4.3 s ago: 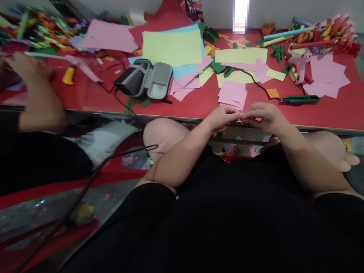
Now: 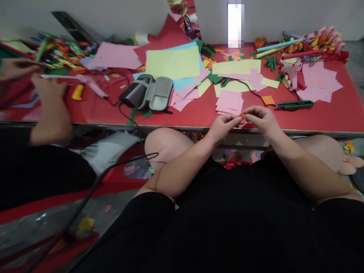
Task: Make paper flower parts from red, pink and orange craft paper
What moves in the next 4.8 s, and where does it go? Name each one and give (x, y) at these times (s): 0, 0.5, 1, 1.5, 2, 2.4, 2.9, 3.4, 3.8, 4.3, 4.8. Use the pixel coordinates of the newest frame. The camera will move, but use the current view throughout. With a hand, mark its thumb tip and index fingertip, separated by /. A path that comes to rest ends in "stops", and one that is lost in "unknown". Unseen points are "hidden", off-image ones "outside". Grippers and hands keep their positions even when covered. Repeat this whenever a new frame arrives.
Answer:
right hand: (242, 116)/(243, 114) (243, 120)/(240, 121) (244, 120)/(244, 119) (243, 117)/(243, 117) (245, 117)/(243, 117) (248, 120)/(246, 119) (244, 119)/(242, 119) (244, 118)/(242, 118) (243, 117)/(239, 117) (246, 120)/(238, 117) (243, 116)/(241, 116)

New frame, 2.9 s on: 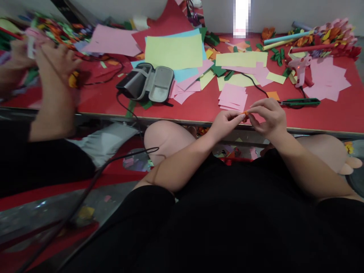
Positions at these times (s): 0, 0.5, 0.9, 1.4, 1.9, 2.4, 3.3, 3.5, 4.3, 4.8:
left hand: (250, 114)/(247, 122) (249, 114)/(248, 115) (246, 109)/(243, 117) (247, 111)/(246, 114) (247, 111)/(247, 113) (249, 115)/(248, 116) (248, 115)/(249, 115) (248, 115)/(249, 116) (248, 114)/(247, 118) (249, 114)/(246, 120)

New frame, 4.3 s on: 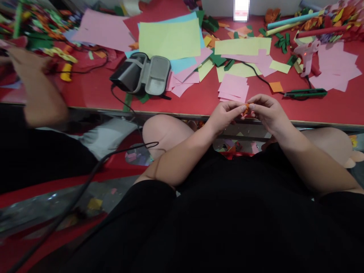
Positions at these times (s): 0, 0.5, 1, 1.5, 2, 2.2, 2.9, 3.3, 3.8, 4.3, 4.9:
small folded orange paper: (247, 108) (247, 107) (247, 107) (248, 107) (248, 109) (248, 108) (245, 100) stops
right hand: (247, 107)/(249, 104) (245, 108)/(248, 104) (244, 109)/(248, 104) (246, 108)/(249, 103) (244, 111)/(247, 102) (242, 111)/(246, 102) (244, 110)/(249, 100) (250, 106)/(250, 103) (248, 107)/(249, 104) (245, 109)/(250, 107) (247, 110)/(244, 111)

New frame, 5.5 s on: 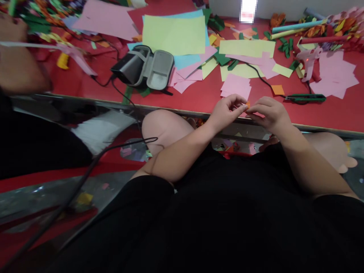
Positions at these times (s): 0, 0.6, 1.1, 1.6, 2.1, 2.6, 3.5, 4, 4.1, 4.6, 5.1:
left hand: (250, 106)/(247, 105) (252, 108)/(247, 101) (247, 111)/(247, 108) (247, 110)/(248, 108) (247, 111)/(249, 109) (248, 114)/(246, 112) (250, 111)/(247, 110) (253, 108)/(245, 110) (252, 109)/(245, 109) (251, 110)/(243, 110) (252, 110)/(241, 110)
right hand: (247, 113)/(245, 115) (247, 107)/(249, 107) (249, 105)/(254, 106) (245, 108)/(252, 108) (247, 105)/(252, 106) (247, 108)/(251, 108) (248, 109)/(251, 108) (246, 110)/(249, 109) (246, 110)/(249, 109) (244, 111)/(248, 109) (242, 114)/(249, 110)

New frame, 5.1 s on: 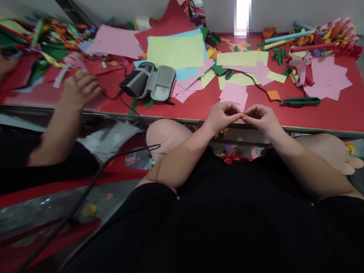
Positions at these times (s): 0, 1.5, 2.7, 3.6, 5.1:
small folded orange paper: (243, 114) (245, 115) (242, 122) (246, 115) (244, 116)
left hand: (248, 116)/(239, 116) (245, 116)/(241, 116) (240, 124)/(238, 123) (240, 113)/(240, 103) (245, 114)/(241, 119)
right hand: (239, 119)/(246, 115) (238, 120)/(247, 115) (235, 127)/(243, 122) (242, 119)/(250, 113) (239, 121)/(247, 116)

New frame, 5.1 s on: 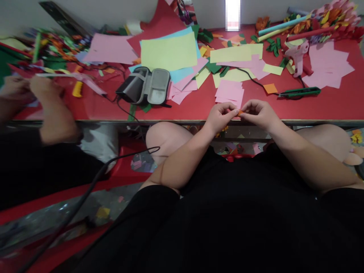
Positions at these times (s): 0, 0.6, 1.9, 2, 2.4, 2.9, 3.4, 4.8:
left hand: (241, 111)/(238, 115) (241, 111)/(239, 108) (241, 112)/(244, 104) (240, 109)/(243, 104) (241, 109)/(238, 110) (241, 113)/(237, 108) (242, 114)/(238, 111) (237, 116)/(235, 115)
right hand: (235, 117)/(243, 112) (241, 107)/(248, 107) (241, 107)/(248, 108) (242, 107)/(248, 108) (238, 110)/(246, 110) (237, 111)/(245, 111) (236, 112)/(244, 112) (234, 117)/(241, 114)

